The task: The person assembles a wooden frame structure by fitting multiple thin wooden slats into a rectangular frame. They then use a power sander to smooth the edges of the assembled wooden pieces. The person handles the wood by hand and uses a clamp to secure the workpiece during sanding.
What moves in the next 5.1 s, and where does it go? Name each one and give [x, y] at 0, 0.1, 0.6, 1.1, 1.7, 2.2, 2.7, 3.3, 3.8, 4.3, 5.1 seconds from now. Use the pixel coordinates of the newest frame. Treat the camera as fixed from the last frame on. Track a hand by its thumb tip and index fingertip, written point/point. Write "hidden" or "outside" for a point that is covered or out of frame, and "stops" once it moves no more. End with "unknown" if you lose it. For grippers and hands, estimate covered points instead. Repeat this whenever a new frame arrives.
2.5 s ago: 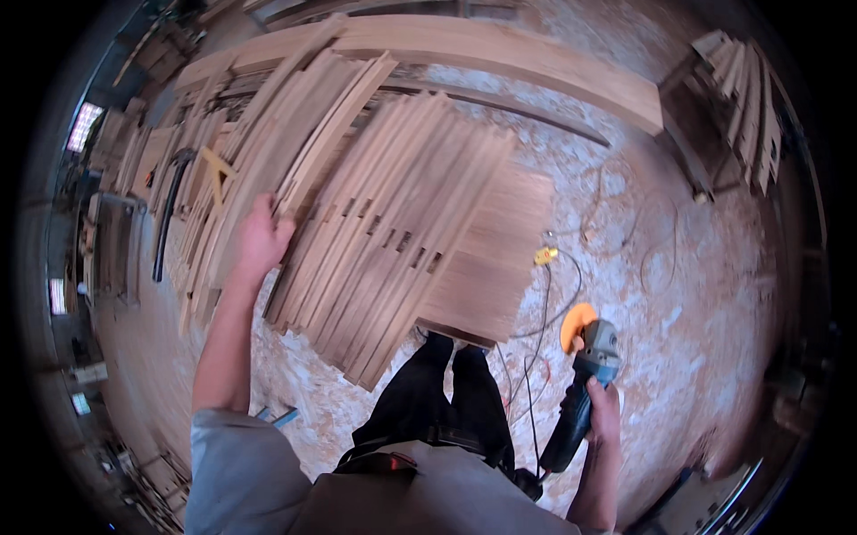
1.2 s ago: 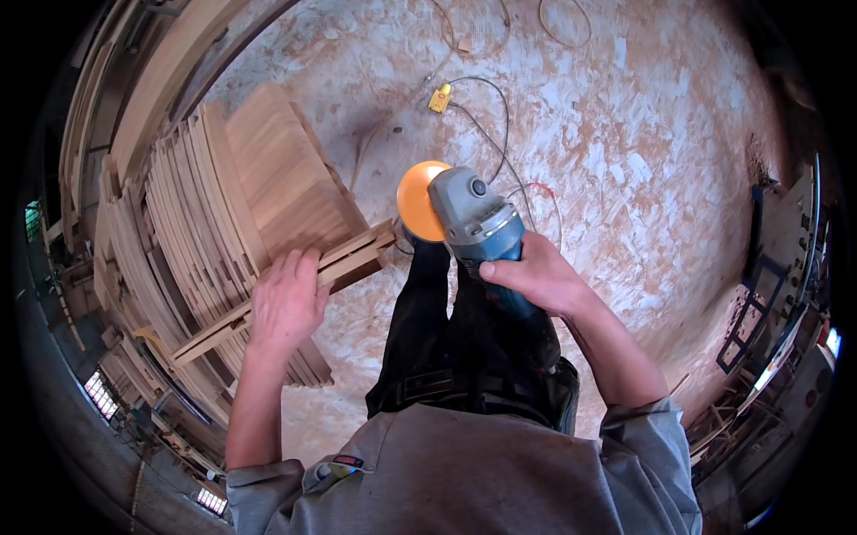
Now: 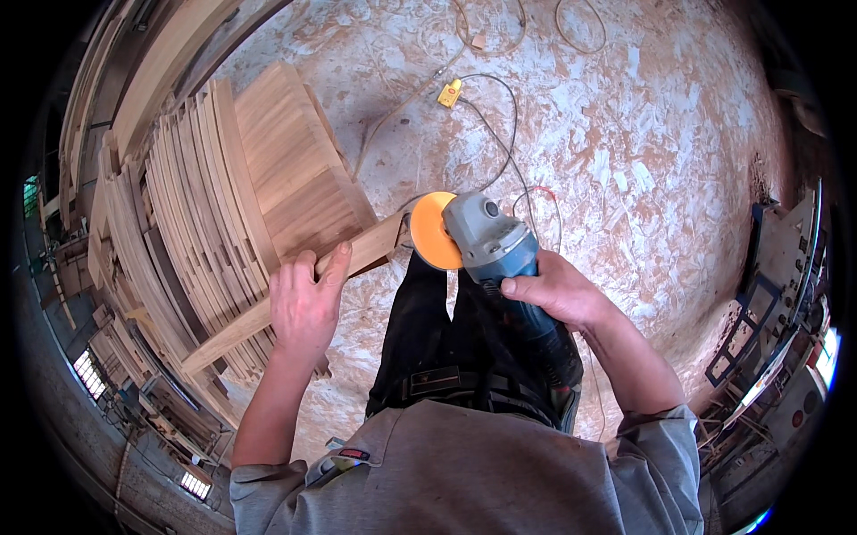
blue power sander with orange disc: [499, 272] [499, 271] [513, 251] [485, 236] [485, 238] [513, 219] [561, 221] [570, 227] [545, 240] [543, 239] [500, 244]
pair of light wooden slats: [295, 294] [295, 293] [292, 273] [293, 268] [293, 269] [284, 284] [258, 291] [193, 250] [196, 261] hidden hidden
pair of light wooden slats: hidden hidden hidden hidden hidden hidden hidden [149, 270] [146, 262] [234, 259] [289, 263]
left hand: [329, 277]/[345, 244] [328, 278]/[345, 244] [326, 270]/[315, 233] [326, 266]/[313, 235] [324, 271]/[313, 237] [329, 271]/[316, 235] [251, 318]/[229, 306] [199, 277]/[200, 280] [159, 284]/[155, 289] [231, 293]/[206, 271] [280, 287]/[259, 264]
right hand: [497, 285]/[492, 275] [498, 286]/[492, 276] [505, 267]/[503, 258] [474, 250]/[472, 241] [472, 250]/[470, 241] [509, 233]/[504, 229] [568, 206]/[561, 208] [568, 217]/[565, 213] [549, 233]/[549, 225] [540, 240]/[539, 238] [489, 265]/[488, 249]

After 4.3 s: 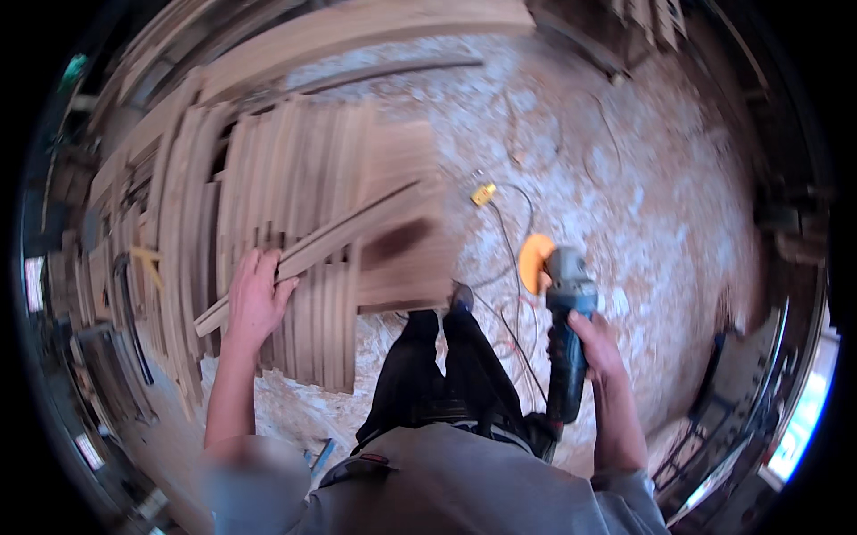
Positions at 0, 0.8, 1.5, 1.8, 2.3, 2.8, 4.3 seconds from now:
blue power sander with orange disc: [568, 314] [543, 310] [546, 304] [542, 302] [551, 298] [580, 319] [596, 315]
pair of light wooden slats: [304, 254] [354, 279] [352, 281] [351, 282] [358, 282] [330, 294] [269, 262]
left hand: [287, 282]/[274, 250] [341, 296]/[335, 268] unknown
right hand: [571, 311]/[561, 315] [539, 319]/[530, 314] [541, 311]/[533, 310] [536, 309]/[530, 310] [543, 304]/[539, 300] [592, 309]/[582, 309] [606, 301]/[596, 303]

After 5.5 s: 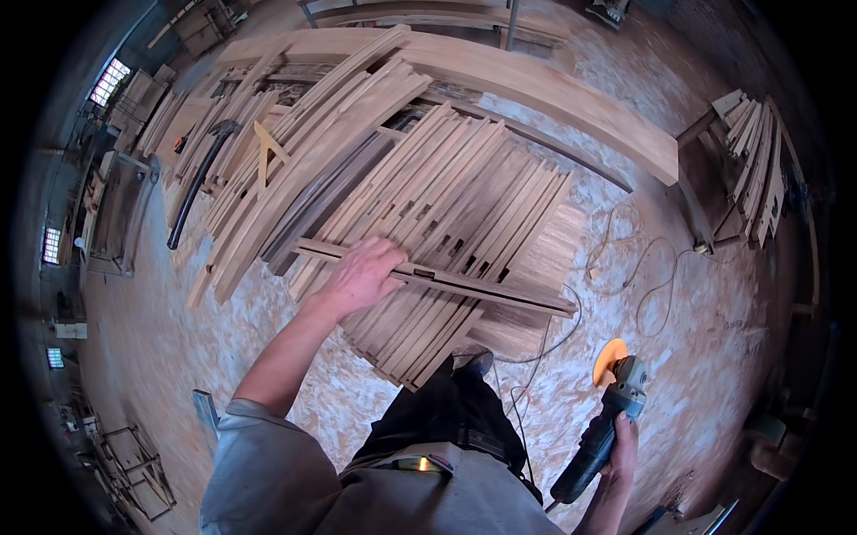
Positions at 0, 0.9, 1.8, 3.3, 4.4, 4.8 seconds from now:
blue power sander with orange disc: [609, 417] [604, 397] [592, 380] [609, 399] [650, 391] [639, 384]
pair of dark wooden slats: [431, 277] [453, 294] [457, 293] [437, 288] [437, 236] [437, 236]
long curved wooden slats: [317, 160] [317, 160] [317, 160] [317, 160] [317, 160] [304, 181]
left hand: [396, 282]/[401, 257] [462, 309]/[473, 282] [460, 307]/[469, 281] [422, 297]/[428, 266] [337, 218]/[321, 203] [275, 237]/[251, 220]
right hand: [623, 411]/[610, 409] [611, 396]/[592, 393] [590, 379]/[578, 380] [621, 394]/[607, 394] [674, 372]/[652, 386] [663, 365]/[637, 370]

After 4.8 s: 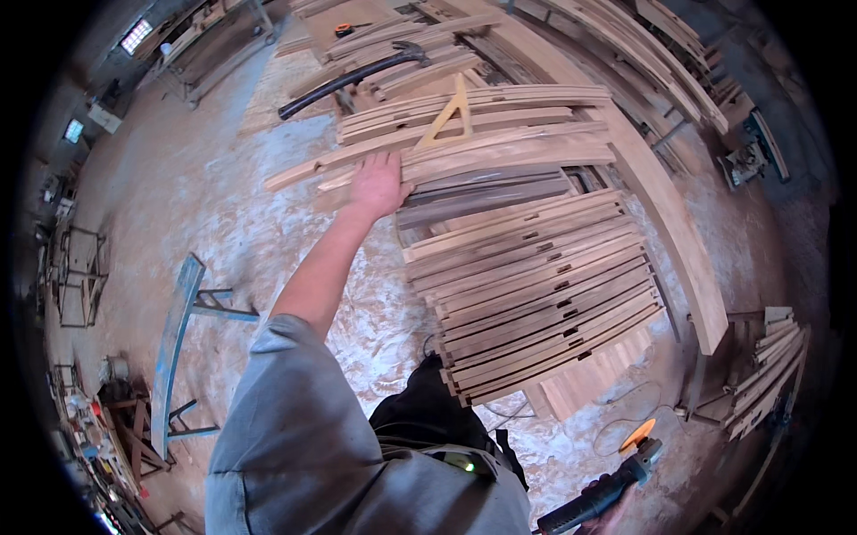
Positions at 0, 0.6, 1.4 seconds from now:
long curved wooden slats: [462, 156] [479, 167] [472, 152]
left hand: [408, 187]/[395, 154] [412, 208]/[401, 176] [414, 185]/[404, 153]

